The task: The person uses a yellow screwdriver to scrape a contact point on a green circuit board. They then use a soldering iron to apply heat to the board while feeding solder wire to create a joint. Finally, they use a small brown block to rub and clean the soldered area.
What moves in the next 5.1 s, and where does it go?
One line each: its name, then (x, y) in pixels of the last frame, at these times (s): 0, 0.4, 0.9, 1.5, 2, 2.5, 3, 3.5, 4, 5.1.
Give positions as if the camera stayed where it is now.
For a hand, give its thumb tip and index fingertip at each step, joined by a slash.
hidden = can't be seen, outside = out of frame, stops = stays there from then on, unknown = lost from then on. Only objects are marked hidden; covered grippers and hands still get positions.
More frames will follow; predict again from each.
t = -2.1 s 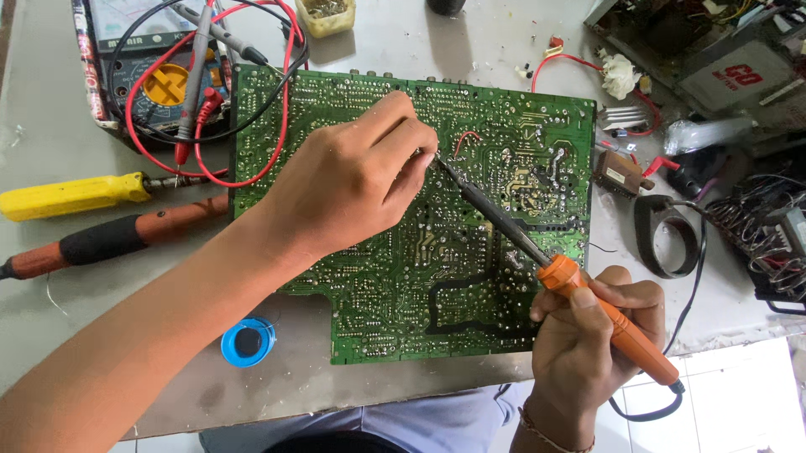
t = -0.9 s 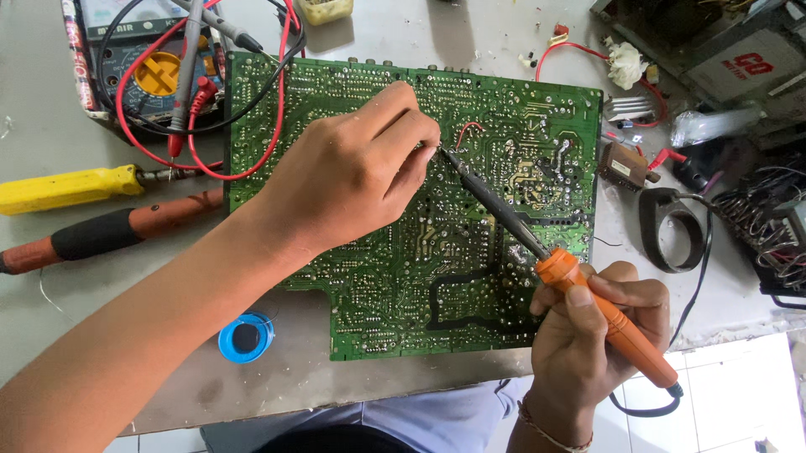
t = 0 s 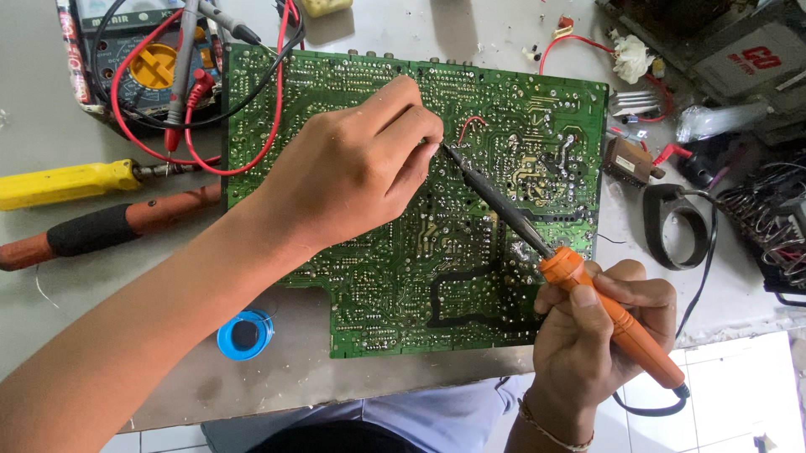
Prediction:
orange-handled soldering iron: (564, 269) (566, 269) (575, 269) (581, 270) (573, 271) (585, 269) (626, 275) outside outside outside
short thin jumper wire: hidden hidden hidden hidden hidden (437, 139) (408, 167) (379, 195) (364, 185) (332, 184)
left hand: (420, 131)/(417, 148) (420, 131)/(419, 148) (420, 132)/(419, 147) (420, 128)/(417, 148) (422, 124)/(419, 145) (424, 124)/(425, 126) (374, 219)/(380, 176) (359, 198)/(362, 193) (341, 196)/(342, 209) (309, 203)/(299, 228)
right hand: (587, 286)/(604, 295) (588, 285)/(604, 296) (598, 288)/(618, 295) (605, 289)/(624, 297) (597, 287)/(615, 295) (605, 285)/(624, 294) (637, 285)/(651, 299) outside outside outside

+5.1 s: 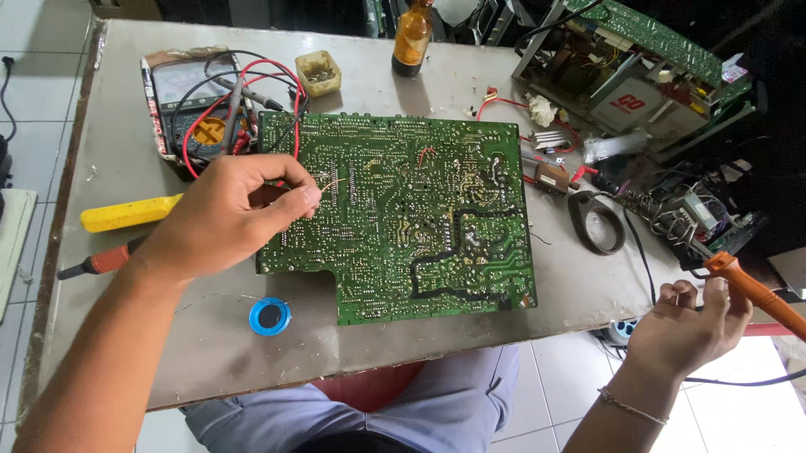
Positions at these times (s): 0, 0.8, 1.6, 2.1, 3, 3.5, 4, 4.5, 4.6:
orange-handled soldering iron: (723, 266) (725, 264) (725, 264) (725, 264) (733, 286) (674, 274) (603, 261) (514, 244) (506, 243)
short thin jumper wire: (331, 185) (359, 214) (393, 151) (405, 162) (392, 156) (394, 157) (396, 163) stops
left hand: (317, 196)/(311, 215) (349, 219)/(342, 235) (383, 160)/(388, 144) (394, 159)/(393, 159) (379, 155)/(374, 158) (380, 155)/(372, 159) (382, 163)/(376, 165) stops
right hand: (713, 281)/(737, 282) (389, 221)/(385, 199) (408, 156)/(397, 162) (644, 268)/(652, 285) (769, 328)/(753, 302) unknown

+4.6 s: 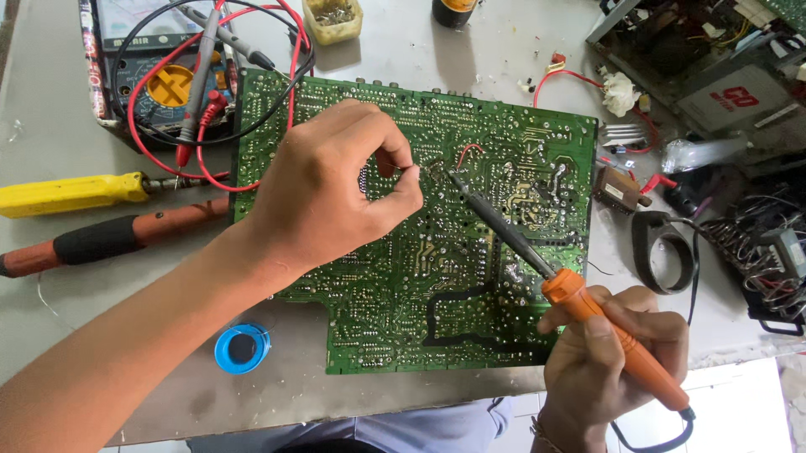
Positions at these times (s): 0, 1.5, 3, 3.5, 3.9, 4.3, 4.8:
right hand: (599, 318)/(610, 321) (589, 318)/(604, 321) (588, 324)/(603, 327) (586, 327)/(606, 329) (583, 327)/(602, 329) stops

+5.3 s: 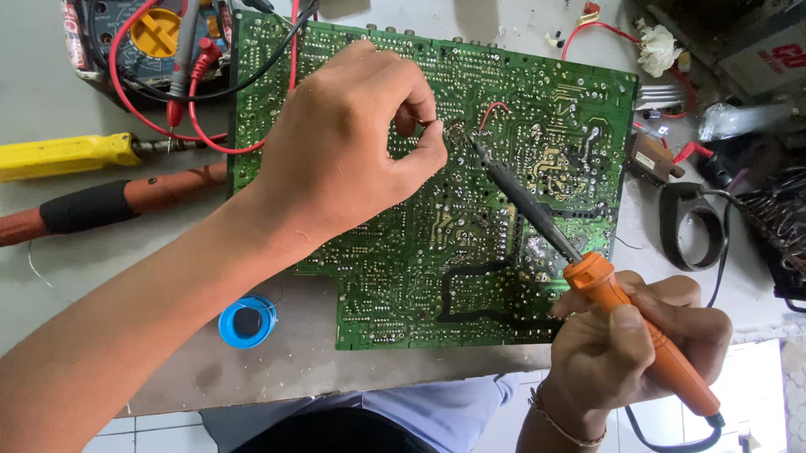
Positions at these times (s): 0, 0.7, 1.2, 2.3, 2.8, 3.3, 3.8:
orange-handled soldering iron: (591, 274) (591, 264) (599, 267) (618, 275) (626, 272) (637, 268) (640, 271)
solder wire from blue spool: (34, 268) (34, 268) (34, 268) (34, 268) (34, 268) (119, 298) (209, 284)
left hand: (427, 122)/(417, 125) (424, 122)/(416, 124) (425, 122)/(417, 124) (431, 110)/(418, 43) (117, 333)/(97, 367) (58, 277)/(38, 274) (180, 261)/(180, 273)
right hand: (621, 307)/(634, 312) (626, 292)/(641, 303) (636, 300)/(648, 307) (653, 308)/(666, 314) (664, 306)/(677, 315) (675, 304)/(692, 314) (681, 308)/(688, 314)

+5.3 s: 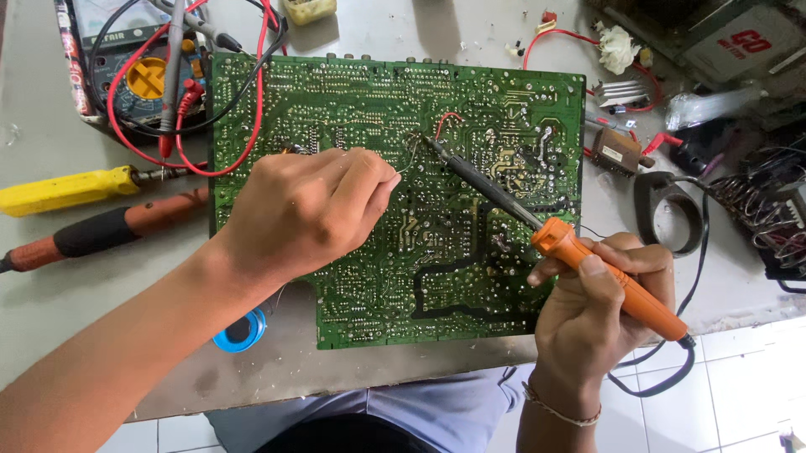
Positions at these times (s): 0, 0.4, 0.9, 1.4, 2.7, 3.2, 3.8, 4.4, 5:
orange-handled soldering iron: (555, 239) (555, 239) (556, 238) (558, 233) (569, 205) stops
left hand: (377, 162)/(363, 191) (382, 164)/(364, 191) (384, 164)/(365, 191) (377, 162)/(365, 192) (378, 157)/(368, 183) (368, 158)/(363, 191) (364, 155)/(372, 185) stops
right hand: (593, 261)/(605, 266) (594, 262)/(603, 266) (593, 259)/(600, 266) (598, 253)/(610, 262) (608, 221)/(623, 229) stops

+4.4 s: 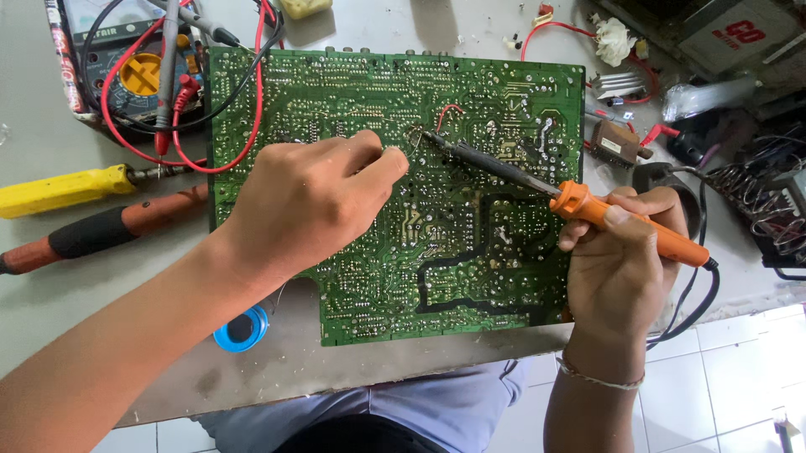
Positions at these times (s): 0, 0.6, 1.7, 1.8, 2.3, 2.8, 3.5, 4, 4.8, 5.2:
orange-handled soldering iron: (570, 200) (571, 200) (564, 217) (563, 216) (564, 218) (576, 214) outside outside outside outside
solder wire from blue spool: (414, 147) (414, 144) (269, 266) (260, 262) (252, 227) (249, 241) stops
left hand: (361, 147)/(369, 181) (361, 146)/(363, 183) (297, 140)/(285, 167) (272, 144)/(257, 161) (272, 152)/(210, 152) (322, 117)/(319, 75) (339, 112)/(334, 98) (324, 111)/(325, 80) (280, 117)/(286, 113) (289, 128)/(283, 137)
right hand: (610, 215)/(626, 224) (610, 215)/(625, 222) (595, 236)/(616, 238) (595, 237)/(616, 238) (593, 240)/(615, 240) (609, 240)/(630, 241) outside outside outside outside

